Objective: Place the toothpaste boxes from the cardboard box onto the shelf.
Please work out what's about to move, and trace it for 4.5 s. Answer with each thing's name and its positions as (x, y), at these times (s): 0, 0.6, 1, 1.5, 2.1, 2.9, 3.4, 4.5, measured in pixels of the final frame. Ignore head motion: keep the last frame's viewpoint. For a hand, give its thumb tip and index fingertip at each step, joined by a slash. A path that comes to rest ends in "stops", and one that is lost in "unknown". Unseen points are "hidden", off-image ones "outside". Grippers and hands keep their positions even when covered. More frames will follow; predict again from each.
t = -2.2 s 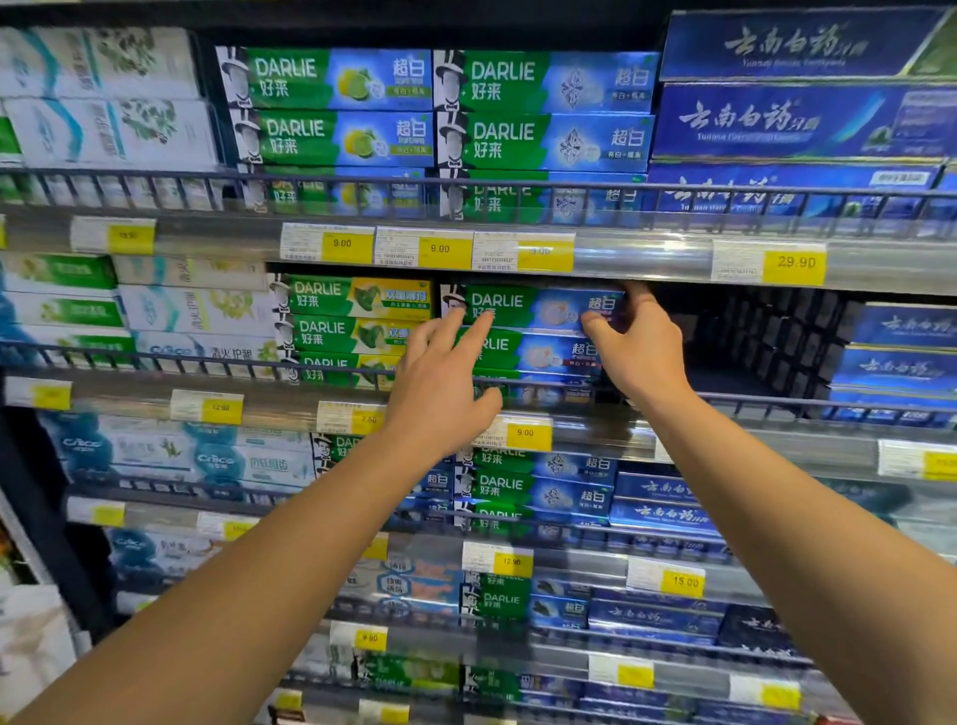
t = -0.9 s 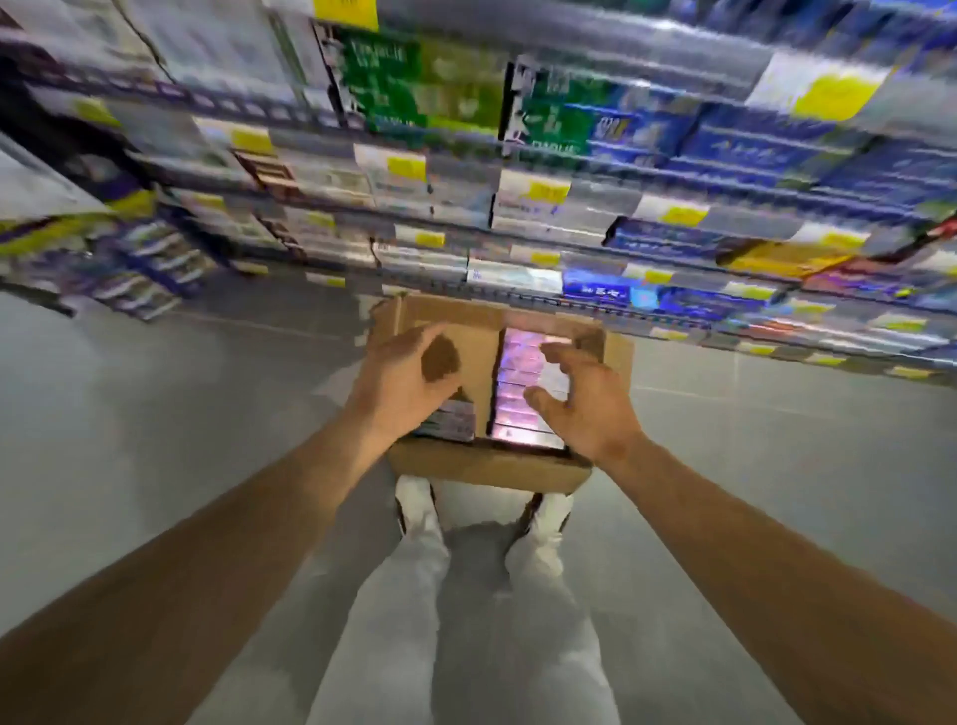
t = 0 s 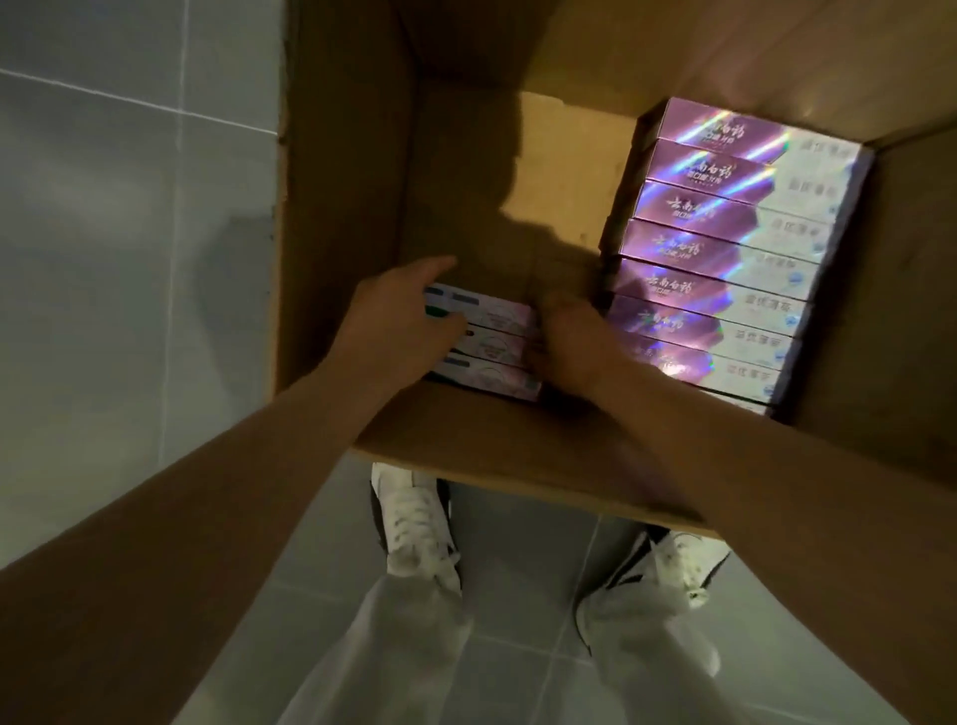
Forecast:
green and blue Darlie toothpaste box: (481, 309) (526, 243) (552, 236) (596, 212) hidden hidden hidden hidden
green and blue Darlie toothpaste box: (484, 345) (490, 346) (495, 356) (476, 315) hidden hidden hidden hidden
left hand: (461, 312)/(450, 248) (459, 367)/(460, 313) (435, 363)/(453, 326) (443, 351)/(437, 266) unknown
right hand: (527, 352)/(537, 314) (564, 292)/(583, 258) (590, 289)/(611, 266) (642, 291)/(664, 266) unknown

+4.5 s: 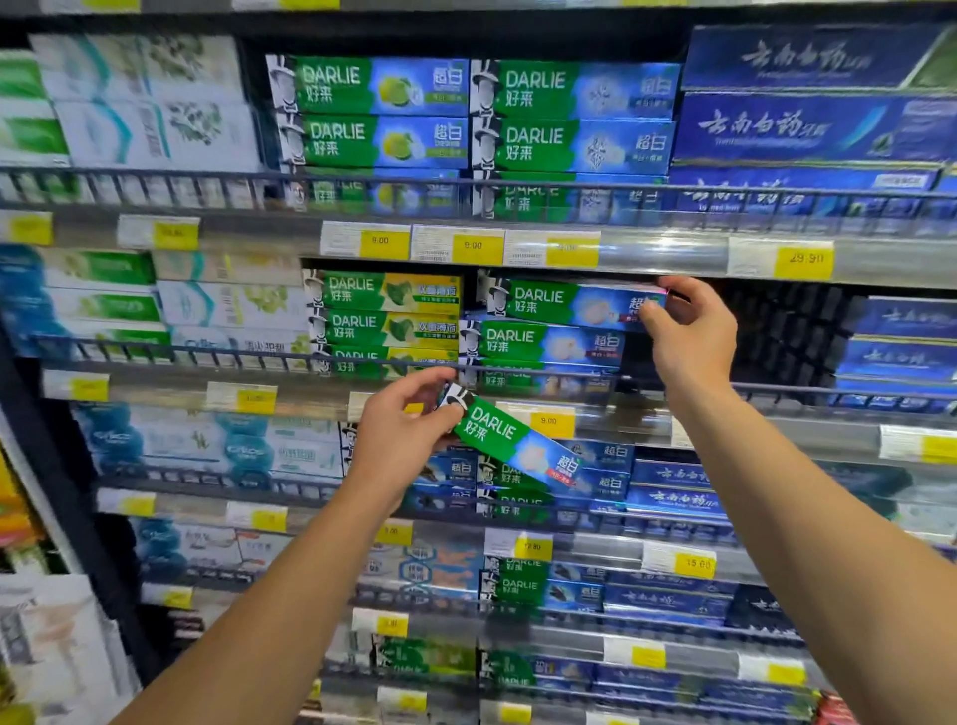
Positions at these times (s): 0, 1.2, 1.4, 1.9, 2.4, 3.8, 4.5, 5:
green and blue Darlie toothpaste box: (573, 303) (549, 297) (549, 297) (550, 298) hidden hidden hidden hidden
green and blue Darlie toothpaste box: (513, 439) (513, 434) (513, 431) (542, 377) (559, 308) (547, 305) stops
left hand: (457, 404)/(457, 372) (450, 401)/(451, 367) (450, 398)/(450, 365) (464, 362)/(459, 332) (481, 303)/(463, 286) (488, 342)/(460, 298) (491, 495)/(472, 453) outside
right hand: (641, 302)/(656, 278) (610, 290)/(620, 278) (610, 289)/(619, 280) (651, 344)/(649, 330) (634, 318)/(646, 302) (616, 310)/(634, 294) (577, 490)/(584, 468) outside

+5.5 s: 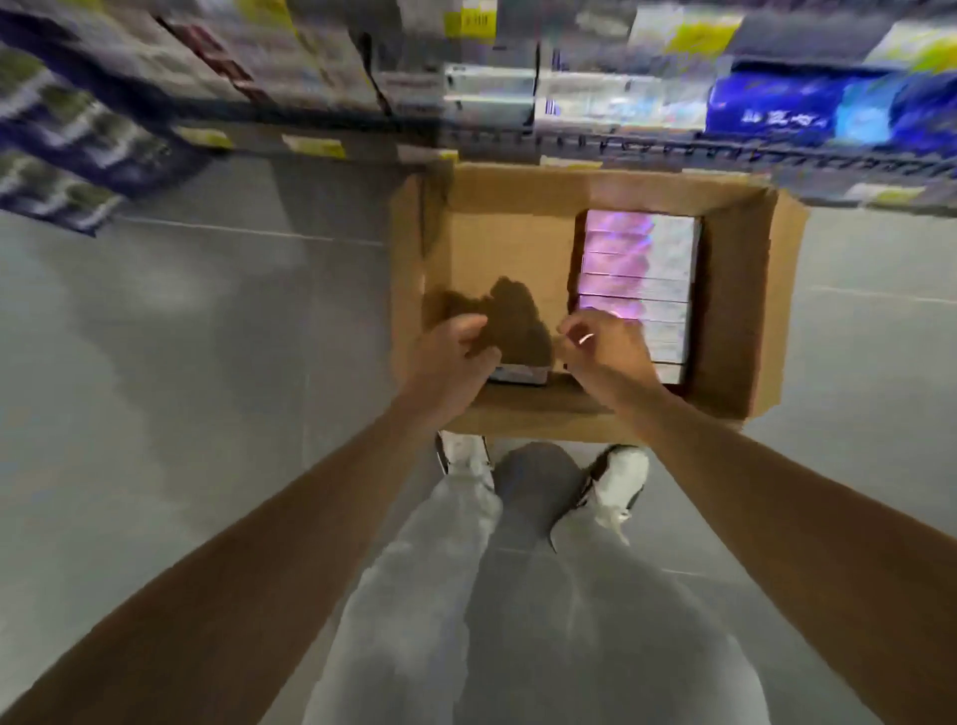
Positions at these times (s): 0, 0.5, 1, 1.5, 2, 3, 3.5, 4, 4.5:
green and blue Darlie toothpaste box: (511, 374) (502, 372) (506, 343) (588, 337) hidden hidden hidden hidden hidden
left hand: (497, 350)/(488, 317) (492, 333)/(488, 313) (485, 328)/(478, 309) (494, 310)/(487, 241) unknown
right hand: (553, 340)/(554, 339) (519, 367)/(523, 357) (531, 349)/(528, 331) (642, 358)/(621, 328) unknown

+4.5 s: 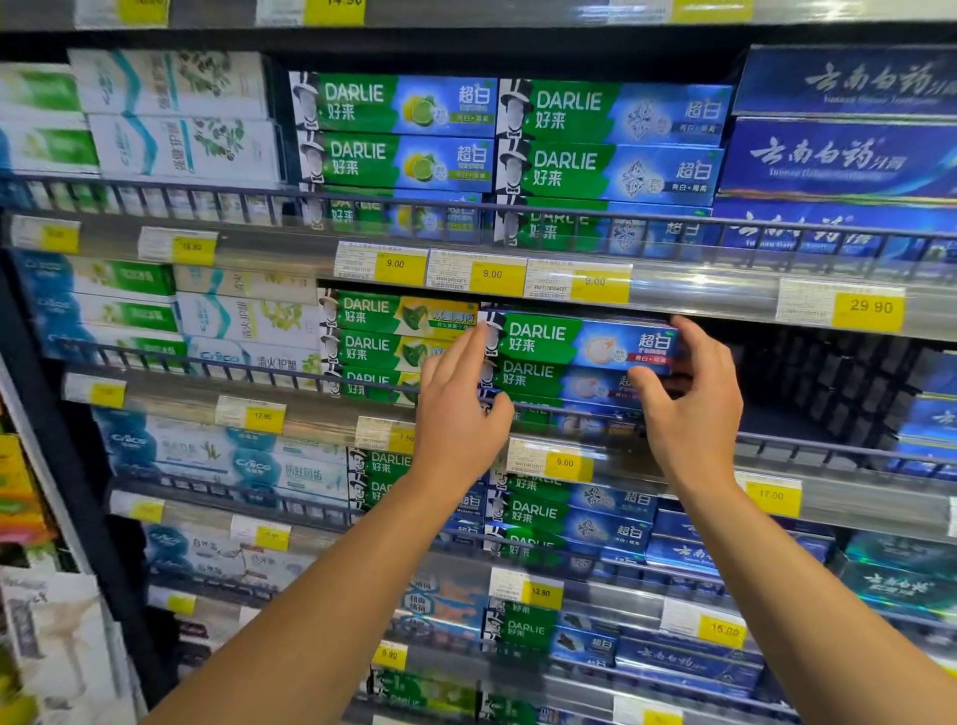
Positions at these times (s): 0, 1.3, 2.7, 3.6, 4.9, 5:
left hand: (499, 388)/(479, 318) (508, 403)/(488, 334) outside outside outside outside
right hand: (636, 363)/(672, 316) (634, 349)/(660, 315) outside outside outside outside

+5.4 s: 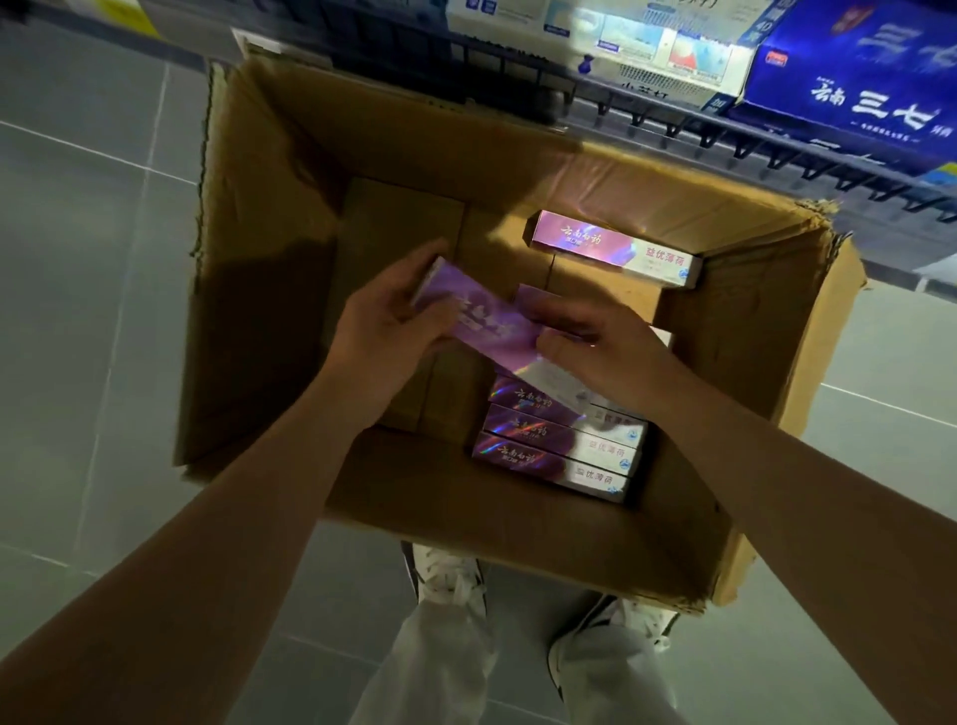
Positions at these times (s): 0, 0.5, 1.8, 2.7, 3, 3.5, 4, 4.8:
purple and silver toothpaste box: (505, 338) (430, 315) hidden hidden hidden hidden hidden hidden
left hand: (452, 310)/(443, 250) (384, 275)/(372, 238) unknown
right hand: (533, 343)/(524, 304) (575, 338)/(554, 284) unknown

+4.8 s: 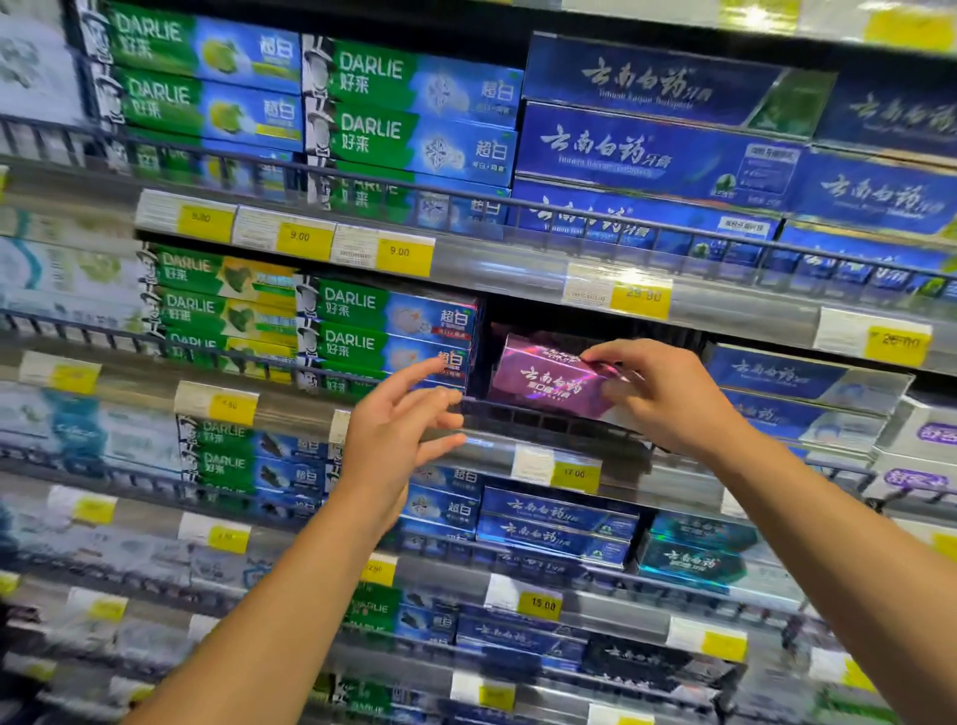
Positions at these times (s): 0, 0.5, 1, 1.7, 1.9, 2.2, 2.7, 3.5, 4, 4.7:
purple and silver toothpaste box: (586, 387) (564, 398) (568, 421) hidden hidden hidden hidden hidden hidden hidden
purple and silver toothpaste box: outside outside outside outside outside outside outside outside outside (489, 650)
left hand: (449, 391)/(448, 360) (421, 402)/(421, 375) (433, 526)/(432, 499) outside outside outside outside outside outside (356, 714)/(355, 651)
right hand: (603, 386)/(583, 357) (578, 401)/(557, 374) (548, 512)/(546, 474) outside outside outside outside outside outside (497, 682)/(498, 622)

